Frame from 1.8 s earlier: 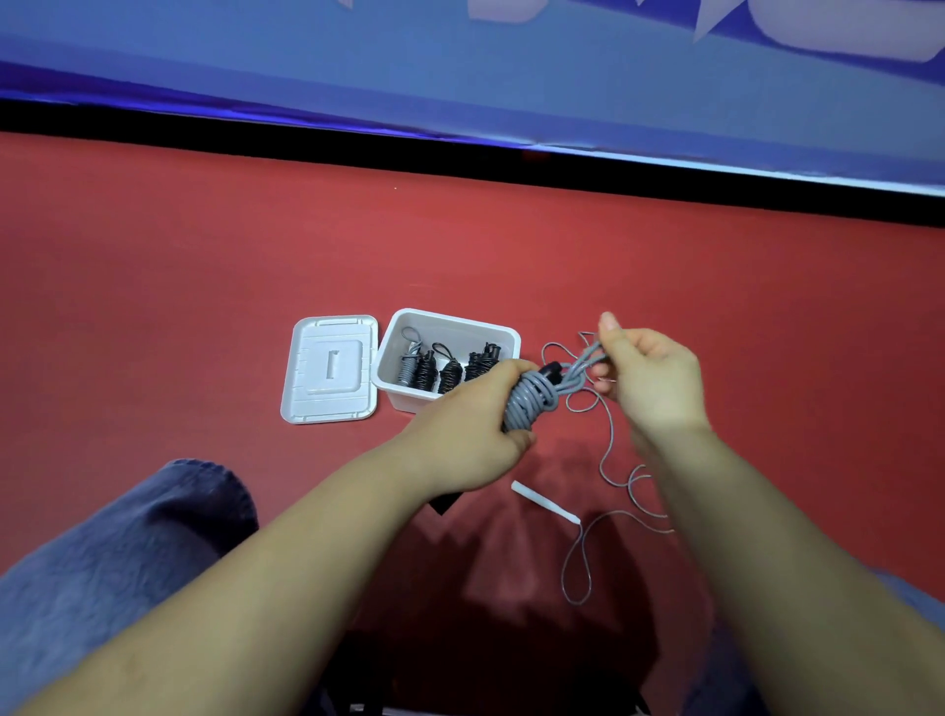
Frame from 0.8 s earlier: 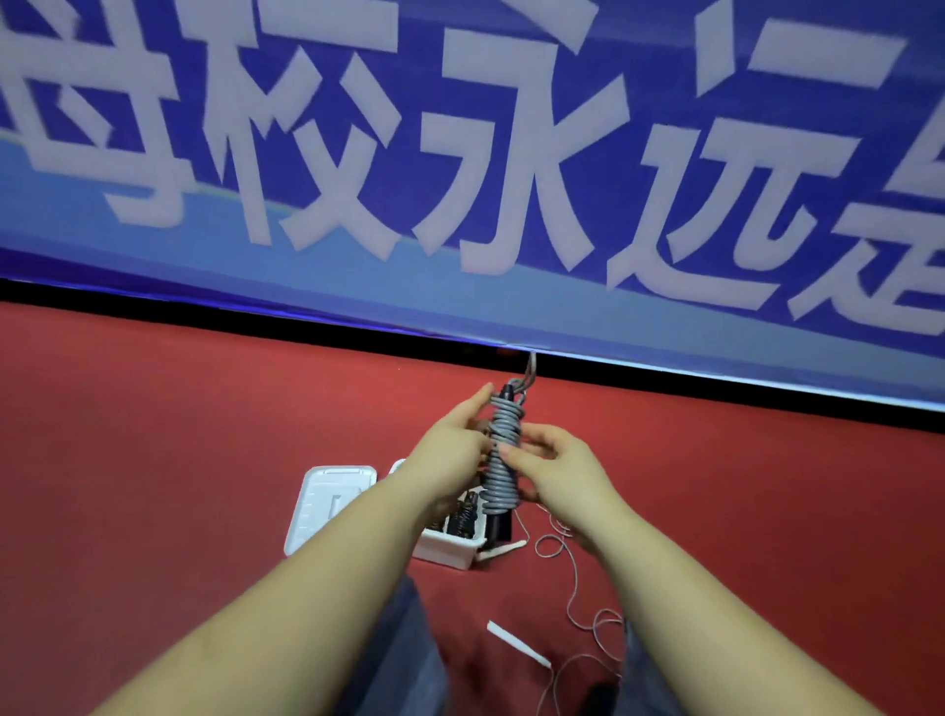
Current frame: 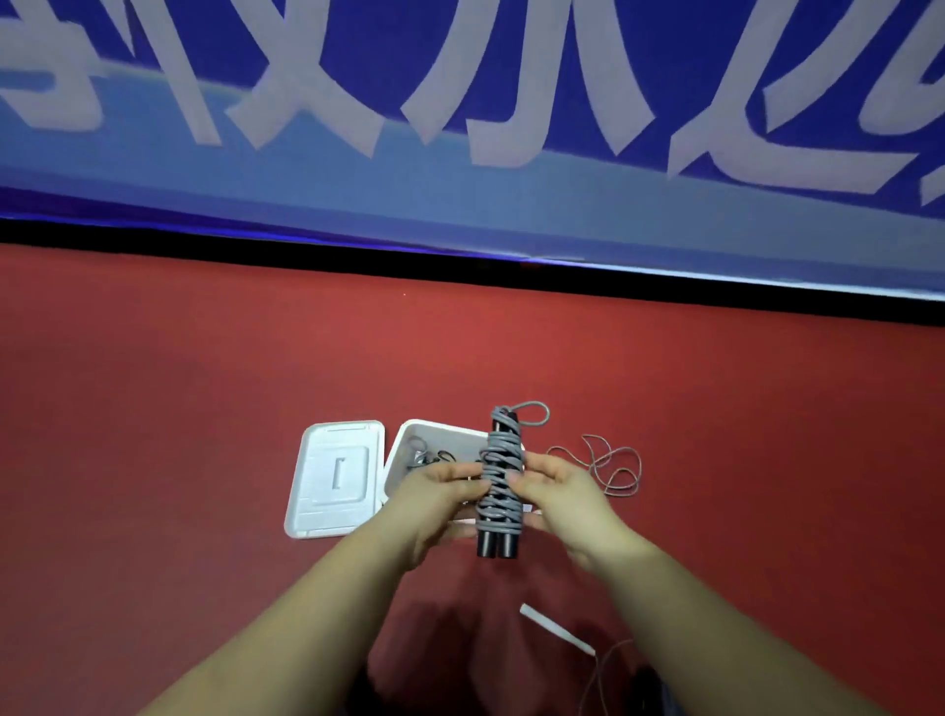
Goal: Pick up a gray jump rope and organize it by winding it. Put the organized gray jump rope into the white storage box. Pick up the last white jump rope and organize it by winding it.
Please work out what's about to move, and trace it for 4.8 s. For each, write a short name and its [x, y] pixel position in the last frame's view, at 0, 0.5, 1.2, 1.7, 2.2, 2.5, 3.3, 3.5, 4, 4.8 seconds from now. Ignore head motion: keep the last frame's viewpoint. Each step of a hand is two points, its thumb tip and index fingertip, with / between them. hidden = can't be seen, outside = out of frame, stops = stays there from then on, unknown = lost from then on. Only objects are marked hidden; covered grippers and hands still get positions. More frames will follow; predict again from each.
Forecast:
gray jump rope with black handles: [502, 481] [479, 492] [444, 481] stops
jump rope with white handles and gray cord: [598, 480] [598, 480] [598, 480] [598, 480] [598, 480] [598, 480] [584, 600] [565, 577] [546, 524] [516, 468]
left hand: [491, 484]/[501, 472] [473, 495]/[474, 486] [438, 486]/[439, 480] [436, 489]/[430, 488] [507, 498]/[510, 488] [538, 580]/[543, 566] [524, 603]/[524, 590] [510, 569]/[508, 556] [459, 534]/[452, 513] [509, 546]/[492, 576]
right hand: [507, 479]/[496, 462] [483, 493]/[478, 484] [443, 483]/[446, 482] [437, 484]/[446, 490] [531, 507]/[529, 489] [573, 558]/[574, 535] [542, 618]/[546, 605] [546, 594]/[549, 583] [552, 551]/[572, 557] [591, 609]/[617, 634]

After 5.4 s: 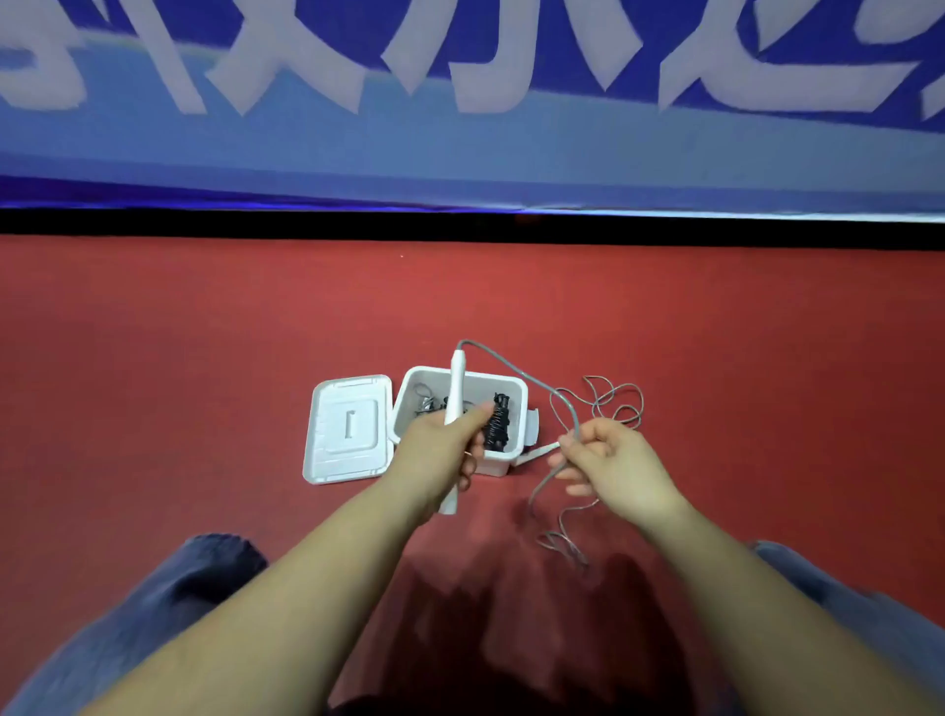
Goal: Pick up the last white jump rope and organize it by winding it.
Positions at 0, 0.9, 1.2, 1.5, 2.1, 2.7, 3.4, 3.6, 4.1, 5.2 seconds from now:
jump rope with white handles and gray cord: [495, 428] [485, 434] [492, 441] [493, 431] [510, 439] [514, 441] [500, 445] [489, 430] [505, 451] [526, 452]
left hand: [489, 405]/[481, 440] [502, 418]/[511, 421] [506, 402]/[514, 404] [504, 392]/[514, 398] [529, 432]/[532, 430] [519, 468]/[542, 431] [511, 420]/[516, 418] [488, 401]/[495, 400] [524, 427]/[532, 431] [549, 474]/[558, 459]
right hand: [559, 440]/[562, 450] [526, 517]/[510, 481] [516, 506]/[520, 493] [525, 473]/[537, 477] [570, 434]/[562, 422] [556, 427]/[545, 439] [534, 471]/[540, 468] [541, 479]/[554, 481] [564, 403]/[561, 419] [584, 411]/[571, 410]

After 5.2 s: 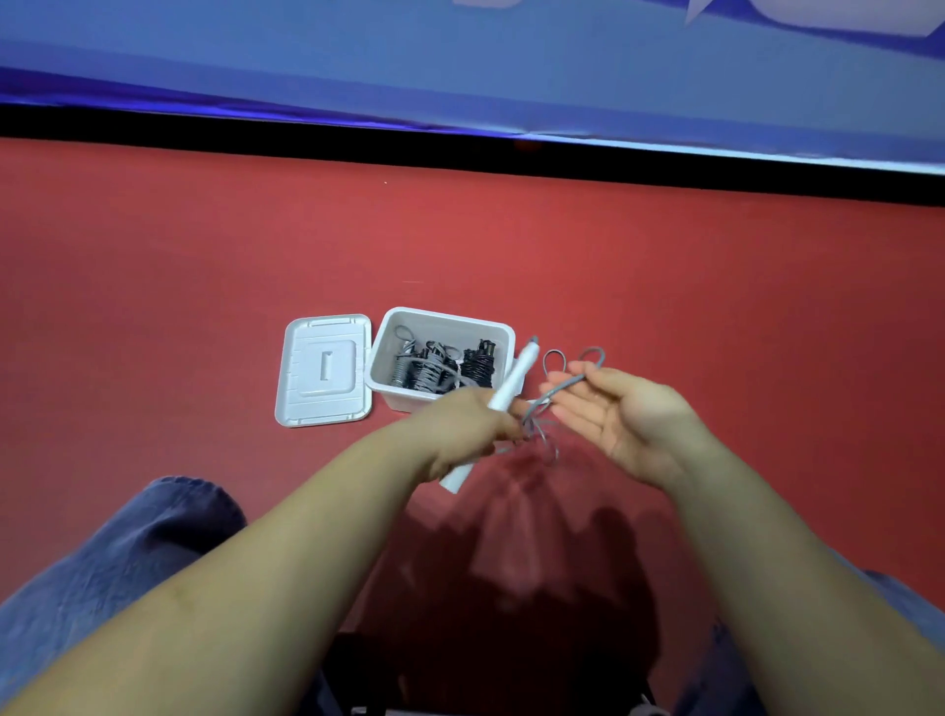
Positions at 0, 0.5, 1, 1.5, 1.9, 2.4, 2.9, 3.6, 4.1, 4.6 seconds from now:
jump rope with white handles and gray cord: [509, 404] [497, 395] [495, 386] [510, 409] [474, 394] [495, 412] [531, 419] [473, 390] [513, 419] [510, 417]
left hand: [534, 436]/[546, 420] [517, 369]/[523, 375] [518, 377]/[523, 371] [530, 385]/[531, 387] [462, 341]/[474, 344] [488, 376]/[496, 382] [553, 428]/[561, 420] [489, 343]/[497, 338] [530, 441]/[547, 424] [525, 408]/[532, 397]
right hand: [578, 367]/[565, 366] [537, 449]/[526, 436] [558, 376]/[548, 389] [557, 382]/[555, 376] [529, 441]/[531, 419] [548, 363]/[525, 387] [586, 357]/[575, 324] [515, 443]/[522, 414] [590, 351]/[580, 348] [605, 346]/[594, 347]

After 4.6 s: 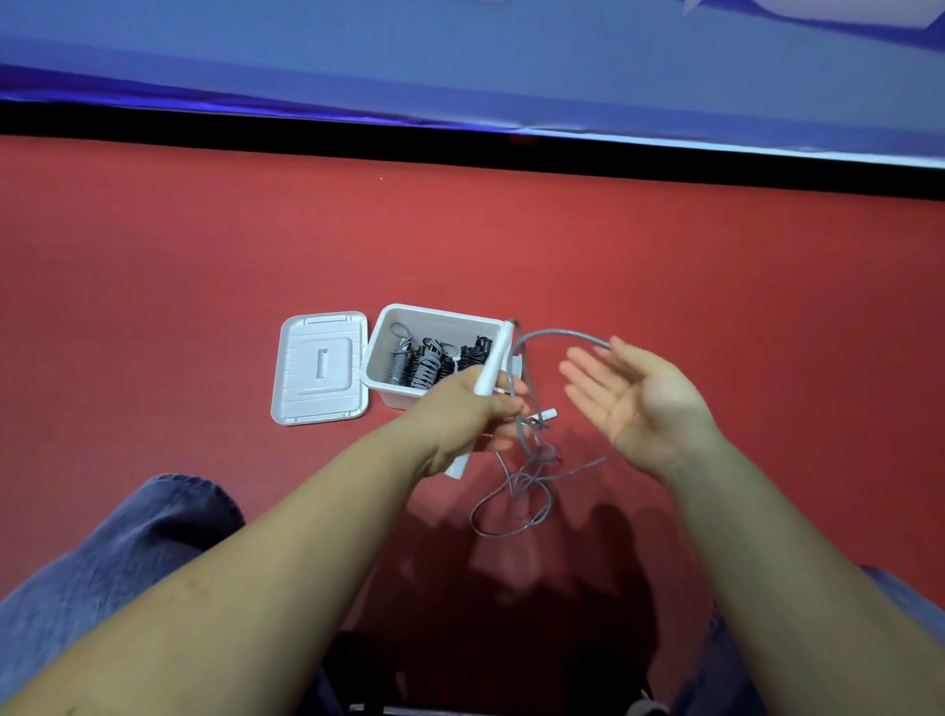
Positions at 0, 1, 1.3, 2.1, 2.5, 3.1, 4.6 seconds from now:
jump rope with white handles and gray cord: [505, 413] [497, 411] [483, 405] [485, 405] [487, 402] [503, 406] [563, 404]
left hand: [520, 405]/[526, 394] [514, 409]/[523, 400] [497, 357]/[505, 354] [501, 393]/[504, 393] [509, 355]/[516, 356] [516, 396]/[524, 391] [564, 444]/[560, 458]
right hand: [600, 342]/[589, 343] [599, 332]/[577, 340] [531, 440]/[518, 436] [539, 386]/[532, 366] [532, 417]/[541, 417] [546, 384]/[543, 371] [649, 310]/[635, 344]

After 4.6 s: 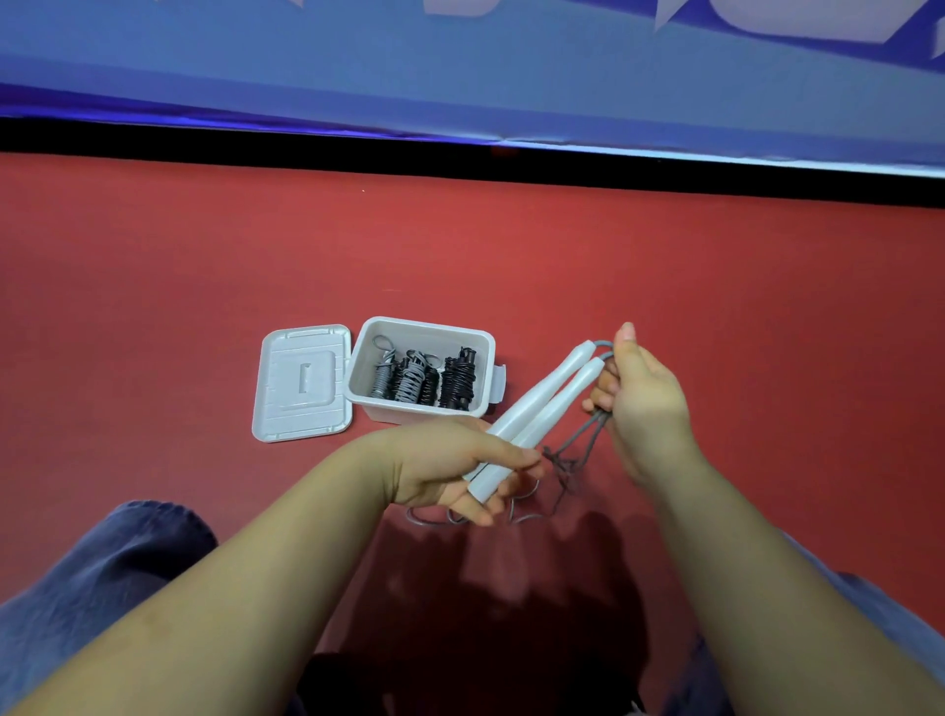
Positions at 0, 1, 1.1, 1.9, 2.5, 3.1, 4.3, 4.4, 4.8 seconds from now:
jump rope with white handles and gray cord: [539, 419] [412, 349] [440, 406] [491, 421] [520, 380] [459, 359] [522, 382] [489, 343] [460, 397]
left hand: [541, 460]/[537, 475] [429, 363]/[413, 377] [430, 436]/[408, 440] [485, 455]/[503, 485] [478, 359]/[482, 352] [413, 310]/[430, 328] [470, 356]/[489, 376] [442, 347]/[441, 363] [421, 348]/[427, 374]
right hand: [622, 323]/[608, 358] [476, 418]/[499, 453] [476, 442]/[494, 456] [503, 348]/[488, 382] [573, 328]/[532, 349] [421, 443]/[417, 477] [481, 386]/[476, 429] [463, 397]/[463, 441] [441, 437]/[456, 459]

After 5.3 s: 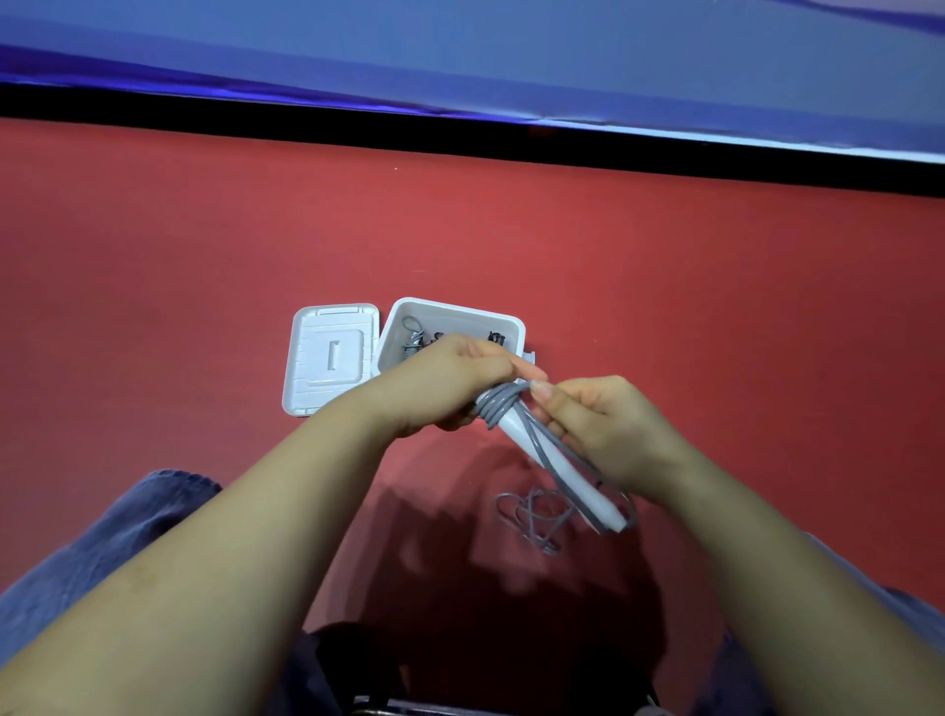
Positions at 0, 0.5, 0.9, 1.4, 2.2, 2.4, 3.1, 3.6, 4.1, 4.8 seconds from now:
jump rope with white handles and gray cord: [529, 428] [572, 375] [517, 372] [534, 436] [531, 362] [517, 361] [528, 411] [563, 371] [512, 352] [521, 398]
left hand: [506, 369]/[544, 385] [522, 348]/[551, 370] [468, 320]/[477, 339] [512, 372]/[524, 395] [481, 316]/[498, 334] [468, 308]/[482, 322] [498, 346]/[511, 365] [511, 323]/[523, 345] [458, 291]/[469, 312] [489, 327]/[502, 347]
right hand: [531, 381]/[543, 435] [539, 383]/[527, 422] [488, 417]/[511, 445] [529, 401]/[565, 448] [519, 384]/[487, 410] [506, 381]/[479, 414] [540, 388]/[570, 445] [536, 389]/[537, 397] [509, 383]/[485, 419] [538, 392]/[548, 418]

